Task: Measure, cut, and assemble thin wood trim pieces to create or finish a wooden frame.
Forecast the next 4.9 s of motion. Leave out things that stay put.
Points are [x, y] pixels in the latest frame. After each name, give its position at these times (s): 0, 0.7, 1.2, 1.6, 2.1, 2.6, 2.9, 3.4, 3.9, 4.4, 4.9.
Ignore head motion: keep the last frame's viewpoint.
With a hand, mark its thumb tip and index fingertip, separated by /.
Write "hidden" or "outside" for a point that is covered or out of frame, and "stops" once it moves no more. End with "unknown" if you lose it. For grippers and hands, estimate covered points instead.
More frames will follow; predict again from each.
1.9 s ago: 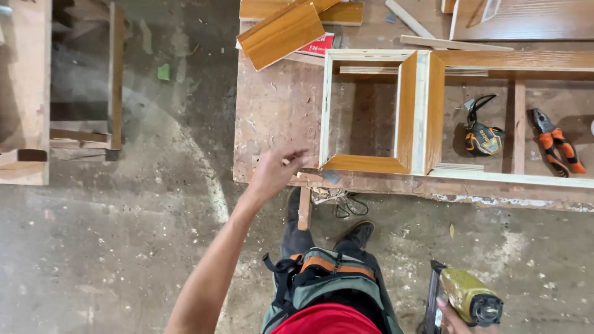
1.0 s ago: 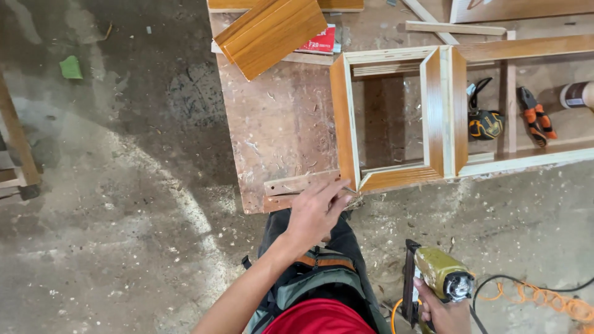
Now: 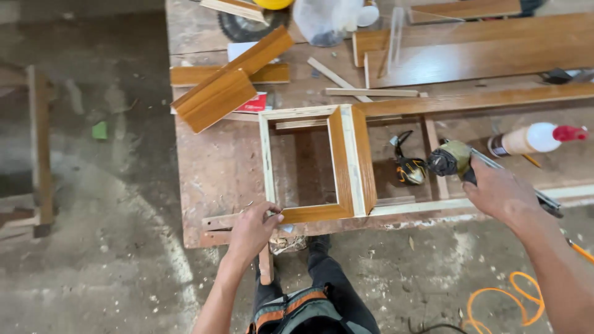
olive green nail gun: [473, 170] [463, 143] [454, 149] [551, 194] outside [593, 145] hidden hidden hidden hidden hidden
orange-handled pliers: [464, 164] [464, 164] [464, 164] [464, 164] [464, 164] [464, 164] [464, 164] [477, 152] [320, 182] [275, 202] [251, 209]
left hand: [279, 217]/[276, 210] [280, 219]/[275, 210] [278, 219]/[274, 208] [250, 228]/[245, 218] [238, 236]/[230, 226] [270, 224]/[261, 218] [282, 220]/[277, 212] [277, 225]/[258, 215] [284, 227]/[249, 223] [282, 226]/[245, 228] [279, 227]/[244, 228]
right hand: [465, 186]/[475, 166] [455, 154]/[461, 130] [449, 167]/[451, 140] [545, 210]/[535, 178] outside [583, 169]/[586, 164] [469, 183]/[466, 168] [469, 163]/[487, 154] [348, 189]/[345, 183] [308, 196]/[305, 190] [291, 201]/[295, 195]

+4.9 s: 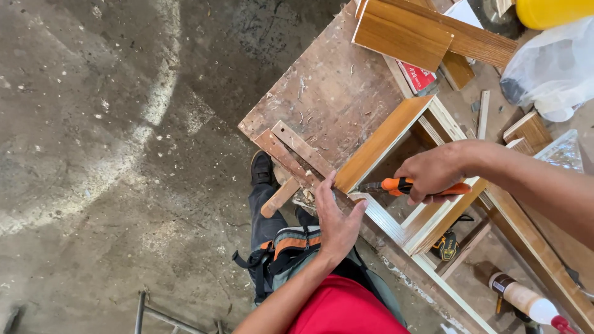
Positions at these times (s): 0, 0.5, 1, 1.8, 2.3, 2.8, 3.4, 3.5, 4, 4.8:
orange-handled pliers: [406, 186] [373, 193] [375, 194] [404, 196] [399, 198] [399, 191] [390, 196] [379, 192] [389, 192] [376, 205]
right hand: [413, 202]/[413, 197] [405, 220]/[397, 194] [406, 228]/[389, 190] [412, 212]/[412, 205] [415, 208]/[405, 199] [424, 197]/[403, 188] [407, 205]/[399, 198] [399, 208]/[394, 195] [406, 214]/[405, 208] [409, 219]/[390, 195]

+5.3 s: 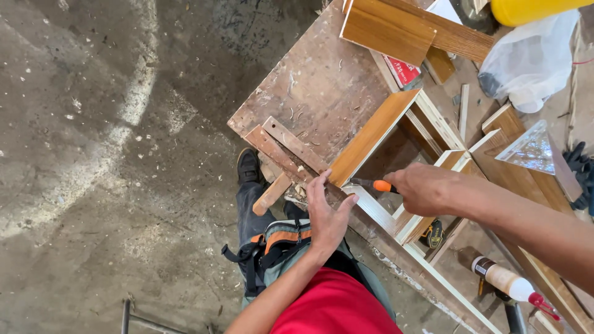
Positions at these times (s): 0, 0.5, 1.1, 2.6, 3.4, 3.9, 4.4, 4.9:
orange-handled pliers: [388, 186] [376, 193] [380, 189] [381, 201] [404, 322] outside outside [463, 275]
left hand: [356, 197]/[329, 169] [355, 197]/[327, 168] [356, 196]/[326, 168] [356, 199]/[327, 170] [353, 201]/[356, 181] [356, 199]/[354, 181] [339, 182]/[337, 164] [338, 184]/[336, 164]
right hand: [414, 195]/[390, 184] [397, 209]/[380, 179] [393, 206]/[382, 181] [389, 206]/[386, 195] outside/[404, 313] unknown

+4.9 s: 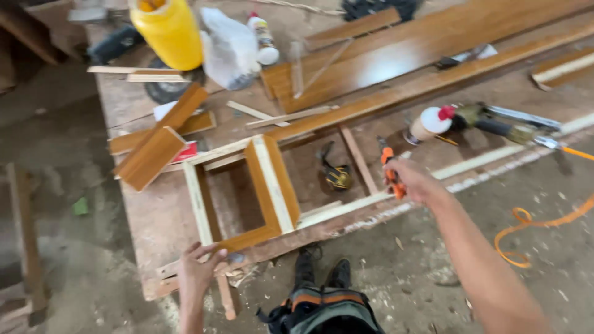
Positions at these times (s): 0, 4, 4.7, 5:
right hand: [387, 167]/[387, 171] outside outside outside

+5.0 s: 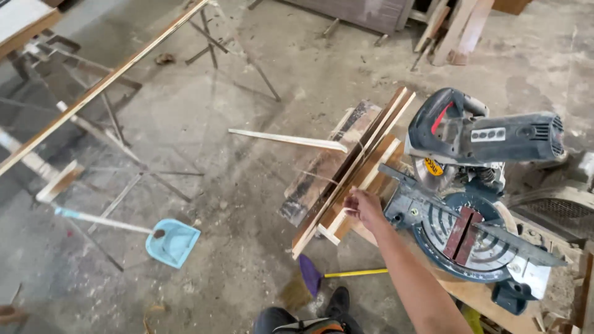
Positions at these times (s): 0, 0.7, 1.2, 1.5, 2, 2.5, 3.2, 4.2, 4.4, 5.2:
long thin wood trim strip: [289, 139] [289, 137] [290, 143] [296, 150] [306, 142] [338, 152] [347, 156] stops
right hand: [354, 189]/[350, 197] [347, 149]/[343, 153] [321, 142]/[329, 140] [344, 157]/[351, 154] [430, 231]/[434, 228] [475, 224]/[482, 220] [481, 225]/[490, 230] [481, 224]/[489, 228] [481, 224]/[489, 228] [500, 136]/[511, 133]

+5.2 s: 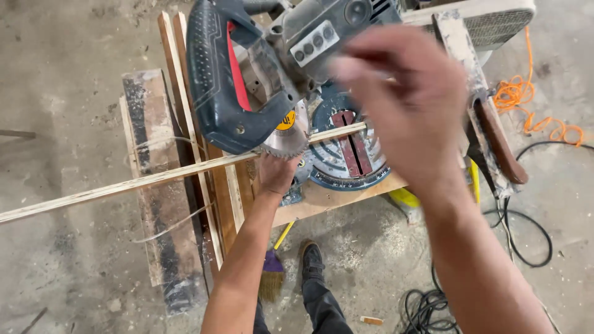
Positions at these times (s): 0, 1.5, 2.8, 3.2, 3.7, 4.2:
long thin wood trim strip: [176, 173] [172, 175] [173, 172] [183, 171] [192, 168] [197, 169]
miter saw: [281, 70] [349, 122] [358, 126] stops
left hand: [299, 156]/[300, 142] [278, 208]/[274, 185] [296, 181]/[289, 161] [300, 173]/[292, 152] [295, 178]/[286, 156] [292, 178]/[281, 156]
right hand: [339, 67]/[348, 49] [328, 212]/[338, 170] [346, 208]/[354, 175] [355, 211]/[361, 181] [357, 213]/[360, 184] [361, 216]/[364, 186]

